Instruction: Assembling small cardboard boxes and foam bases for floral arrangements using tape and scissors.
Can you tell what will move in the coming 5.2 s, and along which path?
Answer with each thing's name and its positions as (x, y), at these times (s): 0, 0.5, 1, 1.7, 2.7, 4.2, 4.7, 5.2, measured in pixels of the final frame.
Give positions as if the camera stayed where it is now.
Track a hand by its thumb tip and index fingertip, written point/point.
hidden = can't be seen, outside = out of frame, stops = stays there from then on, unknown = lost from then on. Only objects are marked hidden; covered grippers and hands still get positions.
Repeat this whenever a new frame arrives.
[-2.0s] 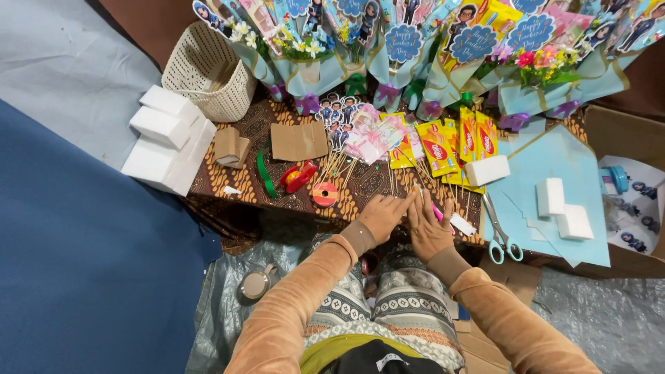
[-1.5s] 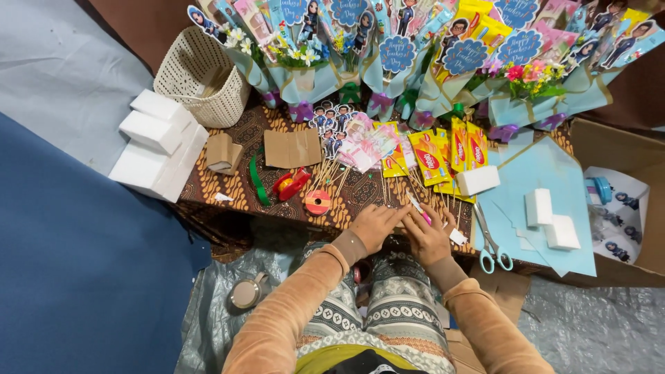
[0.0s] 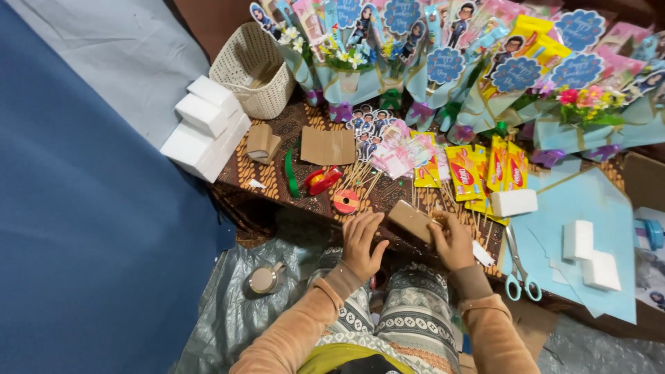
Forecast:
red tape dispenser: (323, 181) (323, 181) (325, 178) (390, 223) (399, 230) (316, 176) (313, 182) (313, 182)
left hand: (391, 241)/(386, 214) (304, 205)/(299, 191) (323, 188)/(319, 176) (378, 230)/(401, 223) (374, 236)/(400, 224) (322, 184)/(309, 169) (430, 248)/(426, 232) (407, 244)/(403, 244)
right hand: (427, 227)/(431, 213) (443, 217)/(446, 207) (446, 264)/(452, 251) (409, 226)/(409, 222) (451, 243)/(453, 241) (452, 246)/(451, 244) (432, 252)/(432, 249) (409, 268)/(414, 254)

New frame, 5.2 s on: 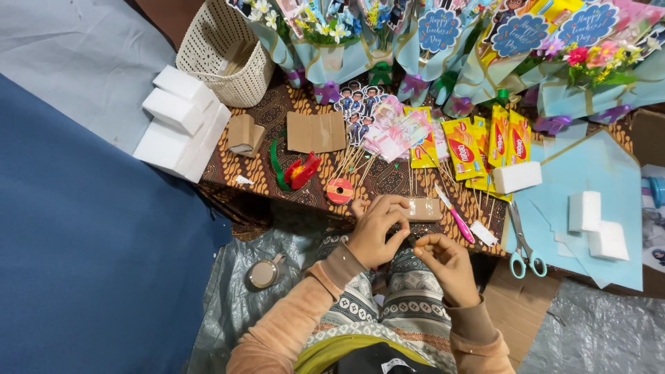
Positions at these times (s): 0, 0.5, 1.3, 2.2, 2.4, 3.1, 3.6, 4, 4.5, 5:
left hand: (408, 232)/(404, 232) (395, 213)/(390, 212) (388, 193)/(387, 197) (387, 196)/(387, 198) (387, 195)/(388, 197) (392, 200)/(391, 197) (386, 196)/(392, 200) (398, 229)/(392, 196) (399, 228)/(390, 200) (400, 224)/(390, 201)
right hand: (412, 253)/(416, 238) (401, 233)/(402, 235) (402, 209)/(406, 205) (406, 212)/(408, 207) (407, 211)/(407, 206) stops

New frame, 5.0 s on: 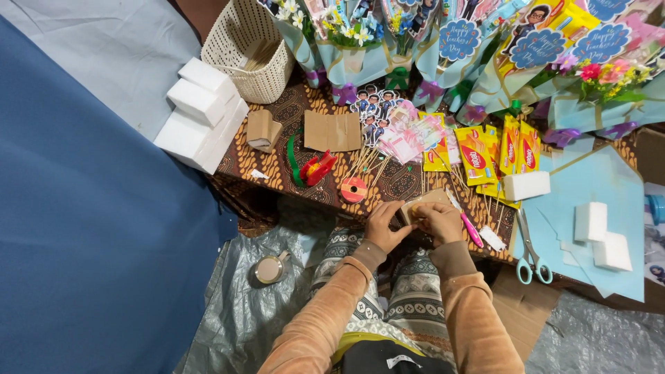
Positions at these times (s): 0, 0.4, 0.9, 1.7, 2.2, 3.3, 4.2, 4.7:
left hand: (413, 226)/(404, 203) (411, 220)/(403, 202) (406, 213)/(403, 204) (402, 211)/(401, 203) (402, 208)/(401, 201) (406, 204)/(403, 200) (412, 205)/(416, 197) (412, 200)/(420, 191)
right hand: (418, 210)/(419, 208) (417, 210)/(418, 207) (414, 209)/(413, 204) (412, 212)/(417, 204) (412, 214)/(422, 210) (419, 198)/(437, 179) (423, 213)/(429, 196) (427, 210)/(430, 194)

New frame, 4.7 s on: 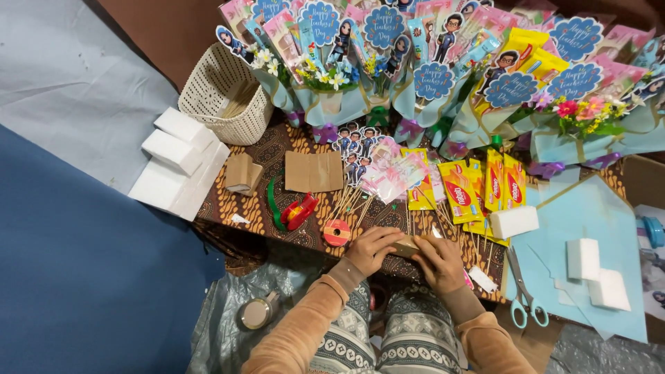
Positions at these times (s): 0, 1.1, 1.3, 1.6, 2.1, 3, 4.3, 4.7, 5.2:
small taped cardboard box: (406, 246) (413, 291) (415, 306) (400, 318) (418, 312) (402, 317) (217, 211) stops
creased cardboard sheet: (314, 171) (314, 171) (314, 171) (314, 171) (314, 171) (314, 171) (314, 171) (318, 172) (322, 159)
left hand: (395, 248)/(403, 237) (392, 281)/(401, 257) (399, 293)/(399, 264) (390, 287)/(389, 282) (405, 289)/(410, 280) (384, 313)/(389, 294) (280, 218)/(275, 209) (298, 176)/(286, 158) (291, 160)/(292, 151)
right hand: (412, 256)/(413, 240) (433, 352)/(454, 295) (440, 333)/(451, 299) (421, 321)/(415, 309) (438, 311)/(430, 297) (424, 310)/(421, 295) (476, 312)/(481, 295) (474, 342)/(481, 327) (496, 334)/(502, 321)

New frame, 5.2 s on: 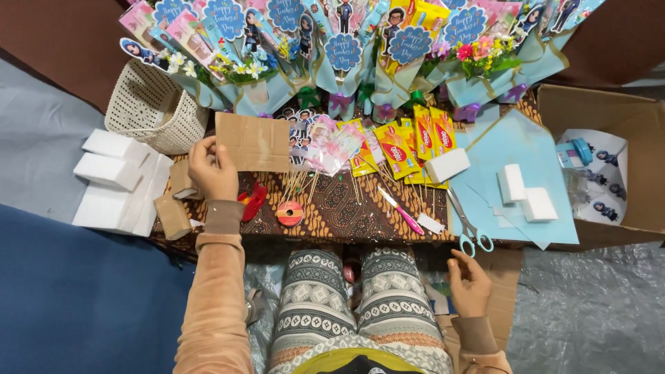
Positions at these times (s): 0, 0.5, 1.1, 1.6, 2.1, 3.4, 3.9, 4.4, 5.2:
creased cardboard sheet: (253, 143) (363, 219) (354, 217) (359, 243) (349, 202) (349, 214) (357, 223) (353, 234) (354, 228)
white foam block: (448, 165) (441, 171) (383, 191) (366, 218) (365, 226) (350, 233) (353, 235) hidden hidden
left hand: (223, 150)/(221, 142) (353, 194)/(360, 186) (327, 249)/(325, 243) (380, 281)/(367, 255) (342, 217)/(339, 210) (335, 214)/(337, 198) (349, 250)/(346, 221) (342, 245)/(347, 233) (340, 233)/(348, 224)
right hand: (450, 266)/(453, 253) (448, 195)/(445, 156) (384, 207)/(391, 177) (360, 229)/(379, 203) (365, 248)/(373, 209) (360, 245)/(353, 224) (365, 240)/(377, 232) (359, 251)/(361, 220) (367, 242)/(361, 216)

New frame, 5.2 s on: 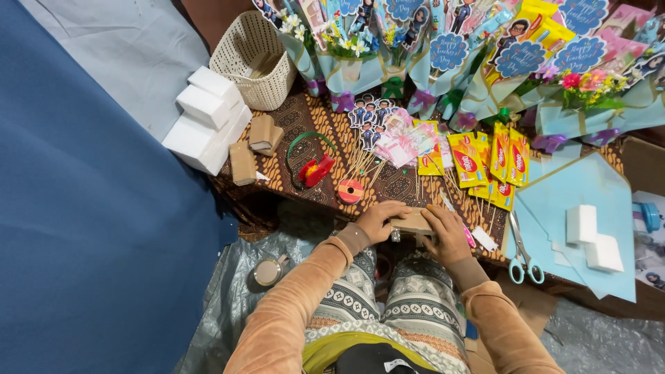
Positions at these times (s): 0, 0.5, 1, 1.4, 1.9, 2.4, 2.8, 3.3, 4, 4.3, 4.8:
creased cardboard sheet: (412, 220) (418, 220) (425, 242) (431, 259) (438, 276) (433, 271) (420, 245) (414, 264) (418, 265) (420, 267) (413, 224)
white foam block: hidden (420, 216) (424, 226) (430, 243) (440, 257) (433, 252) (422, 226) (417, 246) (424, 249) (429, 249) (459, 277)
left hand: (395, 221)/(407, 214) (403, 209)/(407, 204) (409, 222)/(406, 224) (412, 238)/(411, 226) (423, 252)/(420, 246) (408, 240)/(413, 246) (389, 222)/(405, 224) (400, 236)/(410, 221) (403, 236)/(412, 217) (398, 230)/(413, 224) (388, 212)/(392, 200)
right hand: (418, 238)/(422, 211) (426, 225)/(426, 207) (433, 246)/(452, 223) (448, 270)/(459, 269) (463, 285)/(472, 284) (453, 284)/(472, 262) (451, 271)/(459, 248) (431, 264)/(450, 243) (438, 262)/(453, 252) (447, 261)/(451, 251) (470, 254)/(464, 258)

